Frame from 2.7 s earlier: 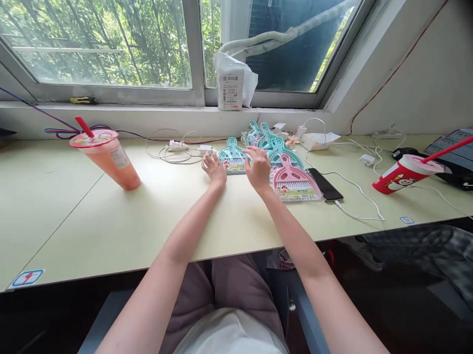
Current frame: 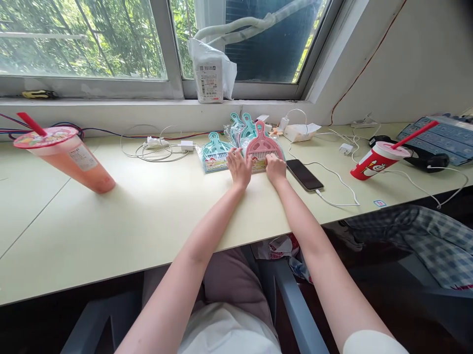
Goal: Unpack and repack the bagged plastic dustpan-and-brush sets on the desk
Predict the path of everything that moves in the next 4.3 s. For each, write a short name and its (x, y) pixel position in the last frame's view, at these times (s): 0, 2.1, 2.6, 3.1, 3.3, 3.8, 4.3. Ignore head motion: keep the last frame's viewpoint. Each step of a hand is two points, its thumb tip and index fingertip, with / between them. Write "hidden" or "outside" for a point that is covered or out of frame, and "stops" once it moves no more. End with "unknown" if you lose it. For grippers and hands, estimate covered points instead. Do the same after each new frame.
bagged pink dustpan-and-brush set: (263, 150) (265, 163) stops
teal plastic dustpan: (217, 154) (217, 154) (219, 156) (211, 151) (199, 140) (173, 151) (176, 159)
small teal hand brush: (217, 152) (217, 152) (218, 154) (212, 149) (199, 137) (171, 149) (174, 156)
colorful printed label card: (217, 163) (217, 163) (222, 165) (210, 161) (201, 150) (183, 162) (187, 172)
clear plastic bag: (217, 156) (217, 156) (219, 157) (211, 152) (198, 141) (169, 152) (171, 160)
left hand: (251, 156)/(245, 151) (202, 152)/(197, 148) (205, 158)/(203, 159) (195, 145)/(190, 143) (181, 139)/(178, 138) (167, 173)/(163, 161) (158, 163)/(165, 159)

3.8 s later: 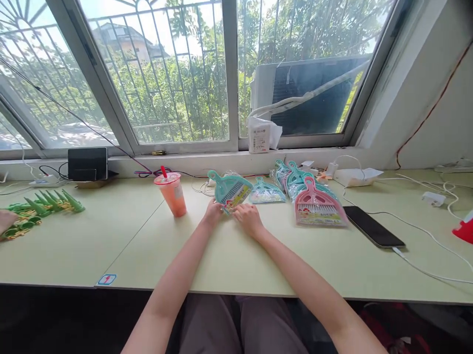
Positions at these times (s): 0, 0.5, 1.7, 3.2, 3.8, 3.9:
teal plastic dustpan: (231, 189) (233, 195) (247, 194) (249, 196) stops
small teal hand brush: (230, 187) (232, 193) (245, 193) (251, 193) stops
colorful printed label card: (237, 198) (240, 206) (252, 205) (248, 226) stops
clear plastic bag: (231, 190) (233, 196) (195, 196) stops
left hand: (224, 206)/(222, 196) (219, 197)/(225, 194) (201, 195)/(211, 198) (243, 210)/(241, 198) (248, 212)/(246, 199) (247, 211)/(246, 198)
right hand: (233, 213)/(232, 213) (245, 201)/(249, 201) (257, 200)/(262, 199) (246, 199)/(246, 196) (248, 201)/(251, 201) (248, 200)/(251, 201)

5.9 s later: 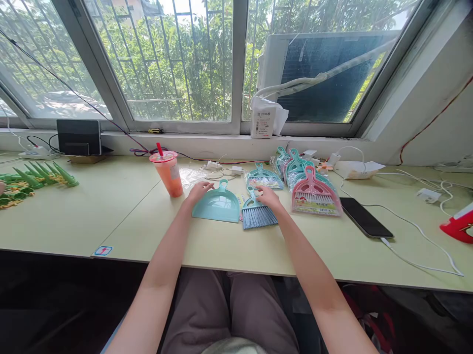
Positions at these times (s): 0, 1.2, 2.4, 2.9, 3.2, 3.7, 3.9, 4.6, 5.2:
teal plastic dustpan: (218, 205) (228, 204) (237, 208) (218, 174) (220, 177) (232, 183) (235, 184) (239, 187) (235, 179)
small teal hand brush: (256, 209) (238, 201) (239, 206) (219, 173) (222, 176) (232, 181) (235, 181) (238, 184) (233, 175)
colorful printed label card: hidden hidden hidden (242, 214) (237, 219) (238, 199) (240, 197) (245, 197) (241, 185)
left hand: (214, 184)/(214, 190) (230, 184)/(232, 186) (238, 195)/(238, 195) (215, 178)/(213, 176) (219, 183)/(215, 178) (228, 186)/(225, 182) (232, 188)/(231, 185) (238, 196)/(236, 187) (233, 189)/(230, 180)
right hand: (257, 198)/(254, 188) (241, 186)/(242, 187) (241, 187)/(243, 188) (239, 205)/(238, 199) (242, 207)/(242, 202) (241, 189)/(249, 191) (246, 187)/(253, 189) (249, 187)/(256, 190) (246, 185)/(250, 185)

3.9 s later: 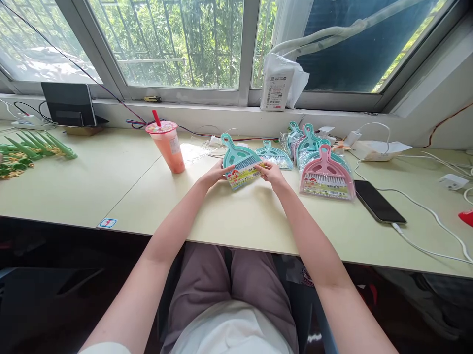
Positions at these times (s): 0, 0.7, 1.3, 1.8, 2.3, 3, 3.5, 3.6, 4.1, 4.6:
teal plastic dustpan: (239, 161) (244, 165) (239, 156) (244, 158) (241, 156) (245, 158) (248, 159) (249, 159) (251, 156) (253, 159)
small teal hand brush: (240, 158) (243, 162) (238, 152) (242, 155) (240, 154) (244, 155) (247, 156) (247, 156) (250, 152) (250, 156)
colorful printed label card: (245, 175) (249, 175) (246, 163) (250, 166) (248, 164) (253, 162) (255, 163) stops
clear plastic bag: (194, 153) (194, 153) (194, 153) (194, 153) (194, 153) (194, 153) (193, 152) (195, 152) (217, 146) (215, 155)
left hand: (237, 165)/(235, 163) (242, 174)/(240, 165) (237, 166)/(234, 157) (242, 173)/(239, 161) (241, 171)/(237, 159) (223, 150)/(231, 159) (204, 165)/(211, 160) (207, 164)/(210, 157) (210, 159)/(219, 161) (222, 169)/(223, 164)
right hand: (252, 165)/(259, 167) (254, 166)/(261, 168) (251, 163)/(255, 164) (253, 164)/(255, 166) (250, 163)/(252, 164) (255, 164)/(257, 163) (258, 165)/(260, 163) stops

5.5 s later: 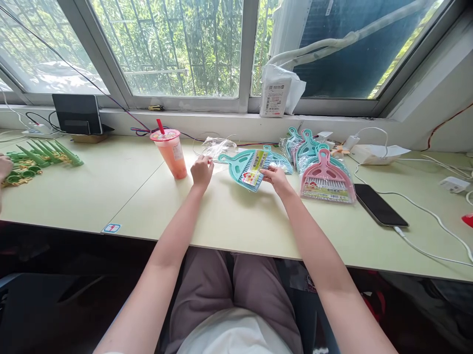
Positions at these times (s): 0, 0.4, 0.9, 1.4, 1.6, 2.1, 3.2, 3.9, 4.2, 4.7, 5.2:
teal plastic dustpan: (246, 168) (243, 171) (247, 168) (246, 164) (245, 162) (248, 162) stops
small teal hand brush: (244, 166) (242, 169) (246, 165) (244, 161) (243, 159) (246, 158) stops
clear plastic bag: (217, 149) (220, 150) (220, 150) (229, 144) (226, 142) (242, 146) (244, 143) (240, 141) (240, 145) (246, 148) (248, 148)
left hand: (211, 161)/(212, 160) (217, 162)/(219, 163) (215, 162)/(217, 163) (225, 158)/(220, 148) (214, 151)/(214, 150) (242, 165)/(243, 160) (242, 172)/(239, 160) (241, 171)/(237, 160) (239, 169)/(239, 160) (244, 171)/(252, 170) (244, 170)/(244, 165)

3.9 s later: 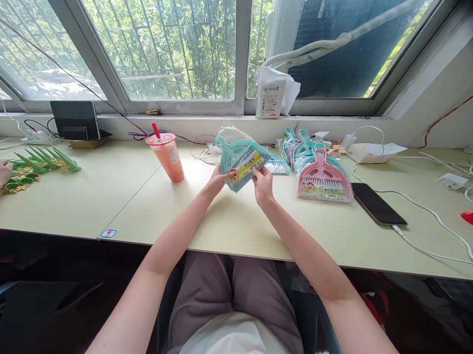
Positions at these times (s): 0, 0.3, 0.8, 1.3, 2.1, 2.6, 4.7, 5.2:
small teal hand brush: (240, 158) (241, 158) (244, 156) (243, 157) (243, 159) (250, 159) (234, 160) (234, 159)
colorful printed label card: (246, 169) (246, 170) (249, 169) (250, 170) (251, 170) (257, 171) (236, 170) (236, 169)
clear plastic bag: (235, 144) (235, 147) (241, 150) (243, 150) (243, 153) (251, 161) (235, 166) (235, 165)
left hand: (237, 173)/(233, 162) (235, 171)/(235, 162) (240, 173)/(248, 171) (240, 172)/(240, 166) (243, 177)/(241, 168) (244, 171)/(250, 171) (223, 173)/(226, 169) unknown
right hand: (253, 167)/(253, 164) (250, 167)/(254, 165) (257, 168)/(261, 165) (257, 168)/(260, 167) (251, 173)/(257, 166) (255, 172)/(263, 162) (251, 170)/(251, 168) (251, 168)/(249, 168)

